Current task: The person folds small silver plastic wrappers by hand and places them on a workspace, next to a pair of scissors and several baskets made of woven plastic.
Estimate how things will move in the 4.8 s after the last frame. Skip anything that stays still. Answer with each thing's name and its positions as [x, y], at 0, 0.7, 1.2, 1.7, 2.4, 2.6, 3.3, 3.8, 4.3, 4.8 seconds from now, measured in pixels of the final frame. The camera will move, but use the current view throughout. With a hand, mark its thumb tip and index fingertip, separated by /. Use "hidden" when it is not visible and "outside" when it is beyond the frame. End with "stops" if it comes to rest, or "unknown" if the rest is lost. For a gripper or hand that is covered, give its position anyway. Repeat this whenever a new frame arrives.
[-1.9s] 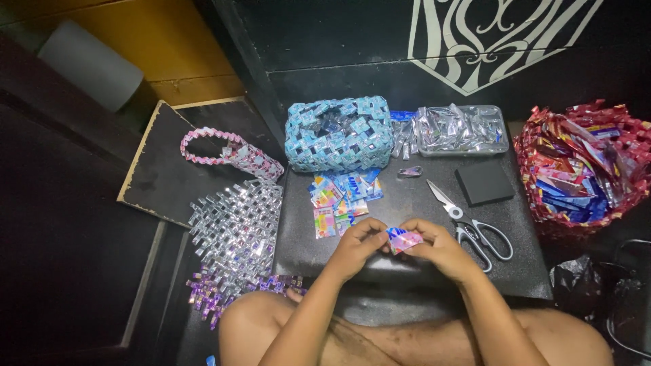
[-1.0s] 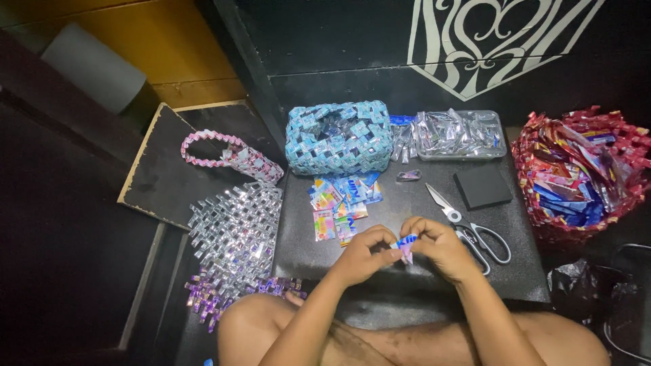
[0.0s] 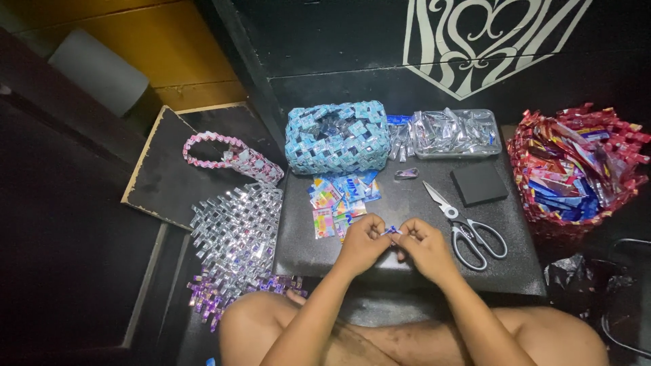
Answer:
small silver wrapper with pink and blue print: [393, 234] [397, 231] [388, 233] [402, 235] [406, 239] [409, 239] [407, 243] [405, 241] stops
left hand: [388, 237]/[382, 235] [396, 239]/[388, 228] [377, 236]/[375, 238] [397, 248]/[390, 229] [396, 235]/[393, 247] [403, 250]/[396, 251] [393, 238]/[396, 253] [399, 242]/[397, 250] [391, 239]/[393, 250] [391, 237]/[396, 245]
right hand: [397, 239]/[398, 240] [407, 233]/[407, 234] [394, 241]/[398, 245] [411, 236]/[409, 233] [417, 238]/[421, 239] [423, 240]/[422, 236] [410, 245]/[415, 234] [417, 242]/[417, 237] [414, 237]/[412, 242] [410, 246]/[412, 237]

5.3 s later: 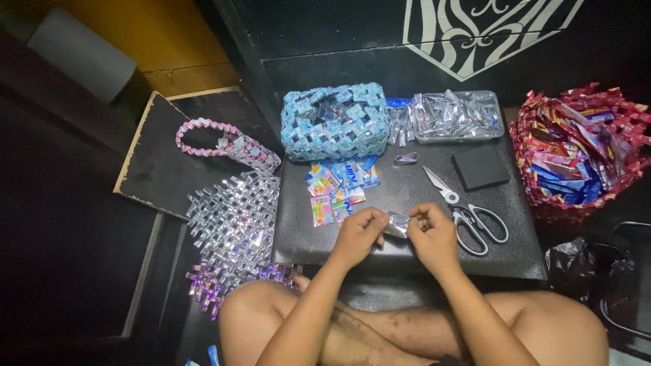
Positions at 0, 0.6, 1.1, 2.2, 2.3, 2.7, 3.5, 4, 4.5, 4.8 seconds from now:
left hand: [385, 217]/[388, 229] [387, 217]/[391, 227] [395, 230]/[387, 212] [394, 227]/[387, 229] [397, 230]/[387, 231] [391, 225]/[381, 220] [384, 221]/[387, 216] [379, 224]/[383, 221] [380, 219]/[383, 223] [386, 223]/[382, 216]
right hand: [414, 226]/[411, 222] [405, 227]/[401, 218] [418, 225]/[419, 226] [416, 224]/[411, 214] [418, 222]/[414, 212] [409, 226]/[409, 207] [410, 220]/[409, 215] [413, 226]/[412, 225] stops

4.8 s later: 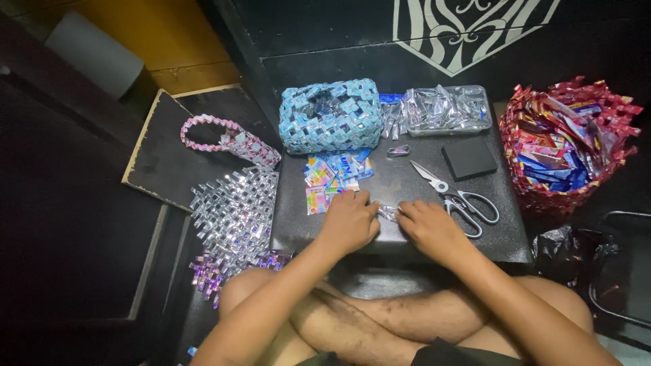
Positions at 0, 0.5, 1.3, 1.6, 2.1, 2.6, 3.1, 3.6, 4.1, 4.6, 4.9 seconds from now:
flat black square box: [469, 160] [469, 160] [467, 159] [467, 165] [409, 191] [409, 191] [413, 204] [421, 209] [411, 190] [463, 172] [459, 169]
left hand: [377, 213]/[374, 207] [389, 208]/[390, 201] [390, 216]/[387, 201] [389, 216]/[387, 201] [389, 220]/[376, 192] [389, 218]/[379, 192] [385, 216]/[386, 200] [382, 219]/[385, 203] [384, 218]/[385, 210] [386, 221]/[379, 205] [391, 219]/[383, 205]
right hand: [408, 225]/[398, 218] [389, 243]/[393, 218] [449, 170]/[494, 143] [452, 179]/[468, 150] [410, 216]/[401, 199] [407, 215]/[401, 198] [414, 228]/[405, 213] [424, 234]/[415, 212] [409, 211]/[404, 195] [448, 180]/[465, 162] [446, 178]/[454, 165]

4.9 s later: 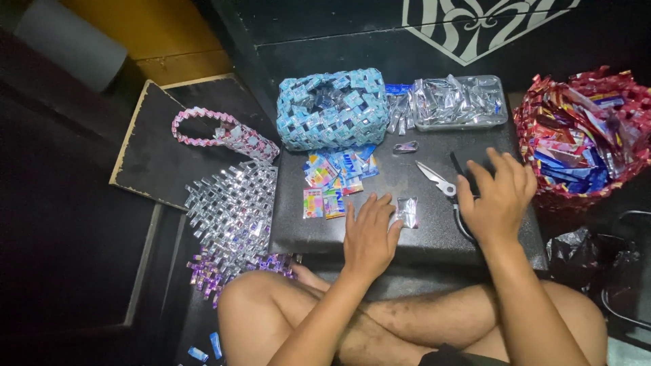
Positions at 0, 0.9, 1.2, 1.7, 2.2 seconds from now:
small silver wrapper with pink and blue print: [407, 212] [399, 224] stops
left hand: [400, 222]/[391, 208] [385, 219]/[388, 205] [385, 221]/[386, 223] [389, 225]/[389, 220] [399, 212]/[396, 203]
right hand: [460, 178]/[469, 164] [412, 222]/[409, 219] [415, 225]/[418, 229] [416, 229]/[413, 229] [403, 234]/[405, 227]

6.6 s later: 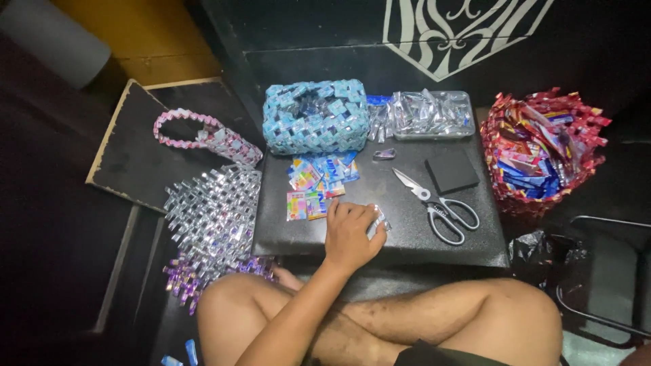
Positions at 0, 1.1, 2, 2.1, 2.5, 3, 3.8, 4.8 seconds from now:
flat black square box: [452, 171] [406, 207] [404, 203] [403, 203] [402, 205] [401, 204] [403, 204] [404, 226]
left hand: [382, 224]/[377, 214] [389, 228]/[376, 214] [380, 222]/[370, 213] [379, 223]/[370, 213] [378, 226]/[378, 221] [374, 233]/[378, 234] [371, 231]/[378, 232] [371, 224]/[377, 217]
right hand: [609, 243]/[607, 202] [405, 231]/[395, 210] [400, 226]/[394, 205] [398, 227]/[393, 206] [400, 229]/[394, 209] [398, 229]/[394, 208] [393, 222]/[393, 199] [401, 249]/[393, 229]

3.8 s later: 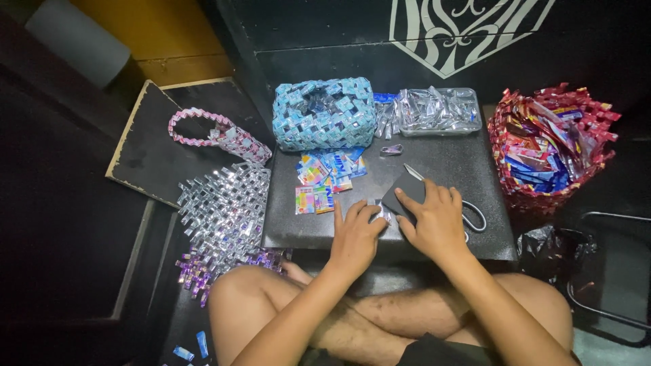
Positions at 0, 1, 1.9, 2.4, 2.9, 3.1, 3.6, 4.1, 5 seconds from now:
small silver wrapper with pink and blue print: [380, 211] [383, 220] [384, 217] [386, 219] [392, 221] [385, 224] [387, 229] [383, 246] [385, 243]
flat black square box: [409, 199] [409, 221] [440, 183] stops
left hand: [377, 226]/[384, 228] [376, 219]/[383, 212] [383, 221]/[376, 212] [379, 219]/[376, 214] [382, 227]/[376, 211] [381, 228]/[378, 211] [386, 248]/[378, 223] [379, 260]/[373, 237] [373, 256]/[369, 236]
right hand: [400, 218]/[399, 195] [407, 245]/[399, 224] [393, 219]/[393, 209] [394, 220]/[396, 215] [401, 222]/[404, 220] [394, 225]/[399, 222] [400, 233]/[395, 209] [391, 257]/[378, 219] [398, 254]/[391, 220]

